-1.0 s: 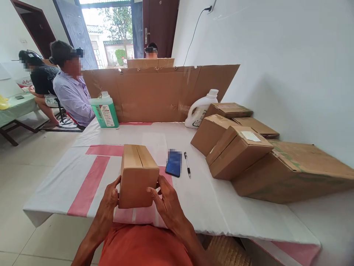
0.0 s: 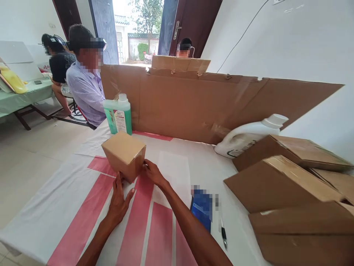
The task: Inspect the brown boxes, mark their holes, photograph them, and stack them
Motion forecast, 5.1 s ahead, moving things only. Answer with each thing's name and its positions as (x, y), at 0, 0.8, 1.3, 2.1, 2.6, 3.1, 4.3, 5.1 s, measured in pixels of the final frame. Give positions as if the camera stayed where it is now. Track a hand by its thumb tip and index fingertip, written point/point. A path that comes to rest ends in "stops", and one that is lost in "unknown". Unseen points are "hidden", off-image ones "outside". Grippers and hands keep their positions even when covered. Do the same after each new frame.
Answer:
small plain brown box: (125, 155) (110, 128) stops
narrow brown box with white label: (301, 233) (301, 233) (301, 233) (305, 228) (195, 197) (162, 182) (158, 209) outside
left hand: (132, 187)/(120, 171) (124, 143)/(102, 138) (146, 159)/(125, 145) (322, 216)/(300, 210) (205, 242)/(198, 221) (145, 207)/(147, 196) (147, 237)/(141, 191) outside/(155, 243)
right hand: (144, 165)/(141, 169) (127, 143)/(126, 143) unknown

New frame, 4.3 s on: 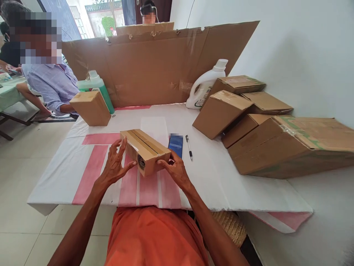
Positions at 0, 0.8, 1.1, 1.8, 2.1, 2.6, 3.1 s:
black and clear pen: (189, 148) (189, 148) (189, 148) (189, 148) (190, 147) (208, 148) (183, 170)
narrow brown box with white label: (145, 151) (148, 191) (149, 197) (155, 201) (152, 198) (155, 197) (156, 198)
left hand: (137, 162)/(128, 140) (145, 159)/(138, 155) (144, 158)/(144, 148) (161, 163)/(165, 155) (155, 171)/(154, 150) (156, 172)/(153, 149) (153, 173)/(147, 151)
right hand: (156, 159)/(159, 151) (151, 160)/(146, 150) (148, 159)/(159, 143) (164, 162)/(162, 149) (189, 149)/(194, 152) (195, 144)/(194, 148) (157, 164)/(157, 165)

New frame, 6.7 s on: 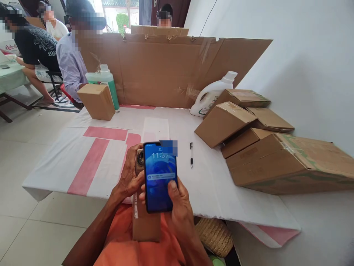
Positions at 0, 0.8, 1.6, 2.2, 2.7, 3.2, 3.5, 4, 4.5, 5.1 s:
blue-screen smartphone: (160, 177) (175, 155) stops
narrow brown box with white label: (143, 203) (143, 185) (81, 180) (86, 120) (88, 103) (85, 104) stops
large box with green coconut print: (285, 164) (285, 164) (285, 164) (285, 164) (285, 164) (285, 164) (285, 164) outside (186, 130) (131, 141)
left hand: (149, 167)/(145, 147) (139, 157)/(135, 140) (66, 184)/(77, 168) (107, 140)/(84, 134) (105, 125)/(84, 122) (119, 124)/(110, 123) (225, 151)/(214, 141) unknown
right hand: (168, 177)/(156, 174) (180, 155)/(180, 159) (113, 184)/(112, 149) (97, 130)/(99, 128) (106, 121)/(108, 122) (211, 158)/(206, 157) outside/(339, 196) (336, 216)/(290, 192) (211, 162)/(196, 145) (151, 158)/(151, 149)

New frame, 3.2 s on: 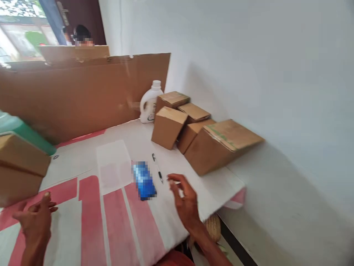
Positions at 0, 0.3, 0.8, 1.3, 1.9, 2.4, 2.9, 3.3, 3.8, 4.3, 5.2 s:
large box with green coconut print: (221, 146) (221, 146) (222, 157) (129, 168) (81, 207) (78, 227) (84, 224) (81, 232) (91, 224) outside outside
left hand: (55, 185)/(40, 190) (180, 167)/(168, 156) unknown
right hand: (172, 181)/(168, 180) (272, 166)/(253, 162) (260, 180)/(232, 169) (172, 194)/(155, 172) (113, 216)/(113, 196) (119, 210)/(114, 210) (128, 216)/(119, 202) (123, 216)/(117, 207) unknown

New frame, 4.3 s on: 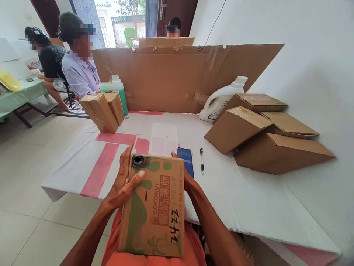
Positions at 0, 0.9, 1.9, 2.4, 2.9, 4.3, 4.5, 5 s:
blue-screen smartphone: (186, 161) (186, 161) (186, 161) (186, 161) hidden (192, 170) (216, 174) (157, 193)
black and clear pen: (202, 161) (202, 161) (203, 194) (191, 189) (196, 151) (213, 162) stops
large box with green coconut print: (153, 205) (173, 212) (170, 217) (160, 208) hidden (159, 206) (158, 205) (169, 207)
left hand: (142, 167)/(136, 148) (152, 165)/(154, 160) (164, 181)/(156, 157) (155, 178)/(150, 157) unknown

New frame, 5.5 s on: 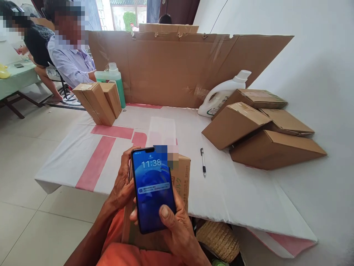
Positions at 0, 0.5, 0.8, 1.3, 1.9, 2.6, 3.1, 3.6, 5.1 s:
blue-screen smartphone: (154, 189) (193, 152) (191, 152) stops
large box with green coconut print: (160, 201) (154, 199) (154, 191) (149, 179) (128, 143) (80, 122) (97, 118) stops
flat plain brown box: (274, 150) (274, 150) (274, 150) (274, 150) (274, 150) (274, 150) (274, 150) (274, 147) (150, 145)
left hand: (142, 172)/(138, 151) (136, 164)/(130, 148) (135, 159)/(131, 144) (121, 173)/(133, 163) (116, 162)/(111, 148) (79, 131)/(73, 131) (107, 138)/(83, 129) (252, 151)/(245, 142) (136, 148)/(141, 152)
right hand: (163, 204)/(149, 180) (196, 148)/(191, 156) (192, 154)/(192, 155) (172, 183)/(166, 170) (142, 157)/(147, 140) (89, 145)/(102, 125) (198, 146)/(199, 140) (337, 159)/(297, 153) (166, 153)/(164, 150)

